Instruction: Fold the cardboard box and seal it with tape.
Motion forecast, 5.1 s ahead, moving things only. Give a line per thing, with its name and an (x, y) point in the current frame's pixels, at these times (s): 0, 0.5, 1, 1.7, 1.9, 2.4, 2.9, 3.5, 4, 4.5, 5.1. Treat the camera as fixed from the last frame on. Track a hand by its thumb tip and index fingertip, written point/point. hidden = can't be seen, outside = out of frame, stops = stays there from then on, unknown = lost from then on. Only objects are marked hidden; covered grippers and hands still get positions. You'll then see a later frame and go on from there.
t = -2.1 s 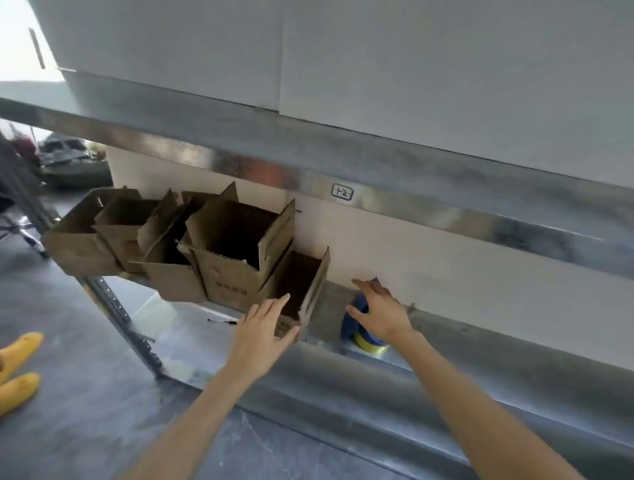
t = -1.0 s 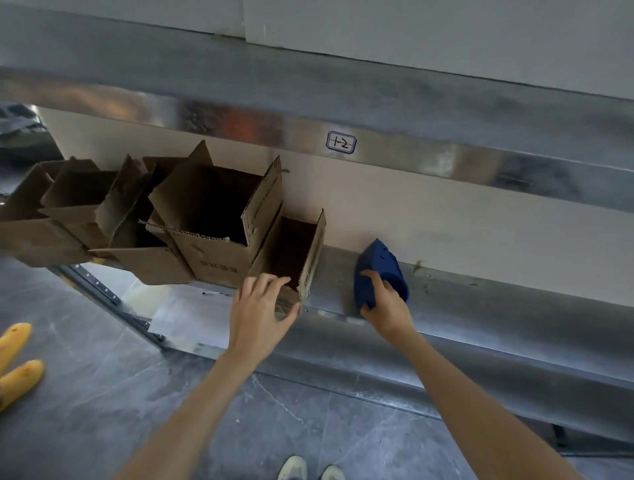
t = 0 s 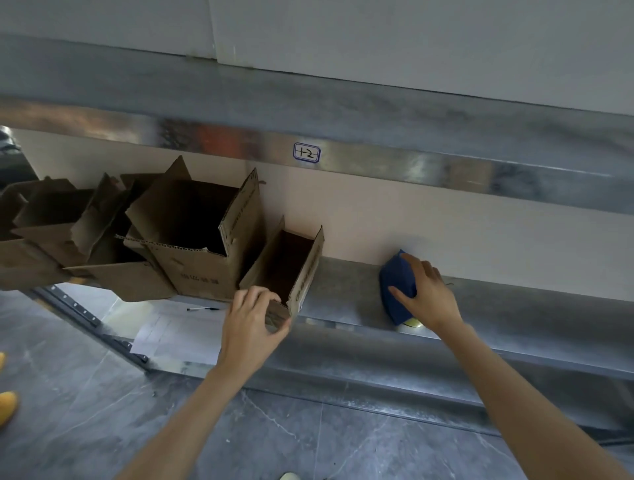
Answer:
small cardboard box: (284, 272) (326, 289) (333, 284) (329, 278) (329, 277) (332, 278) stops
left hand: (288, 322)/(276, 304) (296, 323)/(281, 311) (299, 295)/(291, 277) (297, 270)/(290, 251) (298, 276)/(291, 251) (301, 286)/(304, 263) (306, 284)/(304, 261) (306, 278)/(305, 248) (323, 281)/(320, 264) (330, 283)/(327, 265) (318, 284)/(316, 265)
right hand: (392, 288)/(404, 257) (366, 291)/(367, 256) (377, 299)/(374, 279) (372, 272)/(374, 278) (374, 278)/(369, 273) (374, 288)/(365, 264) (366, 285)/(370, 256) (368, 281)/(372, 249) (355, 277)/(366, 270) (353, 274)/(353, 259) (394, 294)/(408, 269)

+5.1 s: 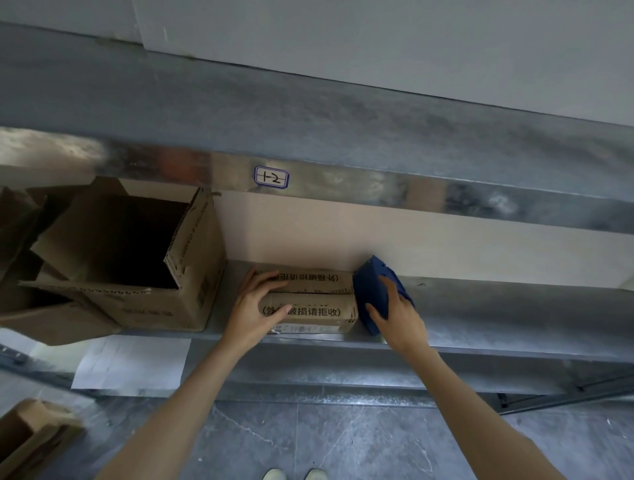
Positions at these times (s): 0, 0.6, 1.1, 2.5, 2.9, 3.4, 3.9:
small cardboard box: (307, 302) (307, 302) (306, 301) (312, 300) (307, 306) (307, 321) (307, 321)
blue tape dispenser: (380, 294) (382, 293) (384, 295) (342, 276) (335, 284) (338, 300) (340, 304)
left hand: (289, 304)/(285, 281) (289, 304)/(285, 283) (290, 304)/(286, 281) (304, 305)/(297, 280) (288, 289)/(292, 275) (290, 278)/(307, 266) (289, 278)/(298, 276)
right hand: (370, 305)/(382, 277) (372, 309)/(383, 266) (377, 304)/(377, 273) (331, 285)/(326, 262) (328, 292)/(322, 266) (334, 310)/(318, 288) (332, 322)/(317, 288)

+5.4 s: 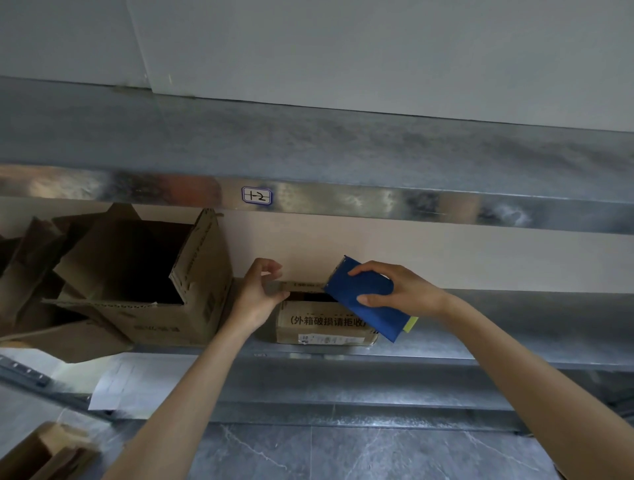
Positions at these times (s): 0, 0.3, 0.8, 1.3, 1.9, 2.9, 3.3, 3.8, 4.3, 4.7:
blue tape dispenser: (369, 298) (370, 300) (389, 307) (391, 302) (382, 303) (381, 305) (380, 307) (381, 309) (388, 306) (427, 310)
left hand: (287, 296)/(278, 273) (289, 302)/(273, 277) (293, 311)/(282, 297) (292, 310)/(280, 290) (282, 299)/(276, 294) (279, 307)/(274, 299) (306, 298)/(299, 281) (335, 334)/(323, 283) (332, 337)/(321, 286) (329, 338)/(322, 286)
right hand: (358, 296)/(349, 275) (360, 307)/(351, 281) (381, 315)/(367, 290) (381, 311)/(367, 286) (368, 309)/(357, 288) (368, 311)/(356, 289) (367, 308)/(356, 289) (371, 312)/(357, 292) (377, 306)/(363, 289) (418, 312)/(401, 294)

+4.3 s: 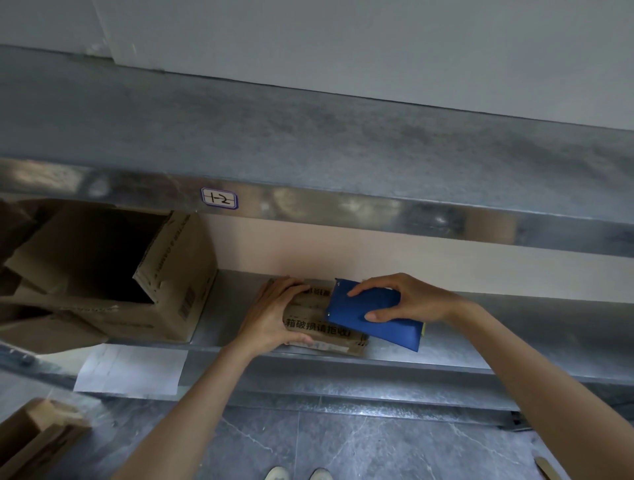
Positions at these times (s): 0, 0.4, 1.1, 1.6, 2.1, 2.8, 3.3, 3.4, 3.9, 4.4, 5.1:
small cardboard box: (313, 318) (319, 317) (321, 316) (321, 315) (321, 316) (308, 310) (307, 310) (308, 310) (307, 310) (308, 309) (299, 311)
blue tape dispenser: (375, 314) (416, 320) (435, 321) (426, 323) (413, 324) (392, 309) (384, 311) stops
left hand: (316, 340)/(308, 285) (313, 341)/(308, 285) (312, 341)/(308, 284) (313, 342)/(309, 284) (315, 341)/(309, 284) (303, 335)/(293, 279) (301, 336)/(293, 280) (302, 337)/(292, 280) (301, 336)/(291, 281) (300, 333)/(292, 278) (295, 330)/(277, 278)
right hand: (364, 314)/(350, 293) (407, 322)/(390, 300) (430, 322)/(411, 301) (418, 327)/(401, 306) (399, 329)/(382, 310) (384, 318)/(379, 289) (378, 313)/(371, 287) (374, 314)/(367, 290) (368, 314)/(366, 282) (375, 304)/(373, 281) (309, 306)/(320, 276)

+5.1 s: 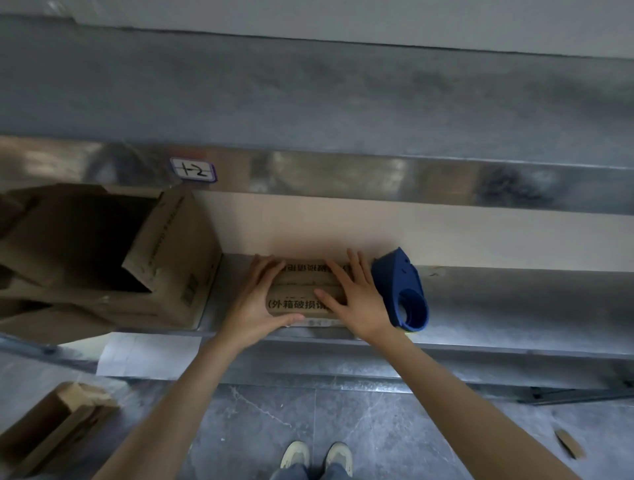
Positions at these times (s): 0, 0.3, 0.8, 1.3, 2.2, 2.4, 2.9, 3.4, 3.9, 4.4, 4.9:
small cardboard box: (307, 294) (308, 293) (304, 295) (307, 292) (299, 291) (299, 290) (300, 291) (299, 290) (295, 290) (293, 292) (285, 294)
left hand: (303, 314)/(282, 261) (303, 316)/(293, 263) (296, 319)/(298, 273) (304, 317)/(275, 256) (271, 309)/(256, 265) (274, 309)/(251, 264) (290, 298)/(272, 256) (300, 302)/(284, 258) (282, 307)/(259, 260) (277, 307)/(254, 260) (281, 311)/(277, 266)
right hand: (317, 289)/(328, 256) (323, 282)/(341, 247) (321, 297)/(311, 271) (327, 280)/(350, 247) (317, 315)/(344, 256) (321, 314)/(342, 254) (314, 289)/(326, 256) (306, 292)/(314, 262) (308, 307)/(334, 253) (311, 322)/(330, 259) (297, 306)/(296, 273)

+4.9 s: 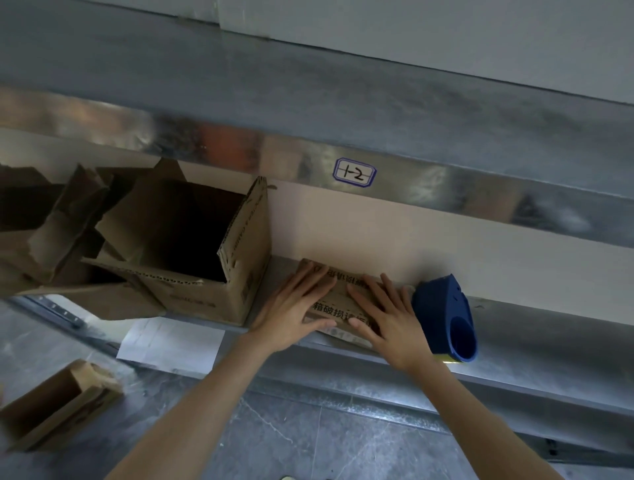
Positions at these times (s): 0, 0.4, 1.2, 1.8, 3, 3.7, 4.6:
small cardboard box: (340, 304) (342, 303) (344, 300) (346, 309) (358, 316) (361, 319) (352, 309)
blue tape dispenser: (445, 319) (445, 319) (445, 319) (445, 319) (440, 319) (450, 308) (415, 376)
left hand: (336, 320)/(332, 274) (335, 318)/(338, 279) (333, 313)/(301, 263) (329, 309)/(315, 262) (350, 317)/(323, 271) (355, 330)/(327, 286) (351, 357)/(366, 330)
right hand: (353, 317)/(352, 284) (355, 316)/(348, 285) (374, 300)/(378, 279) (376, 326)/(386, 301) (426, 326)/(444, 290) (445, 318)/(442, 280) (413, 409)/(395, 364)

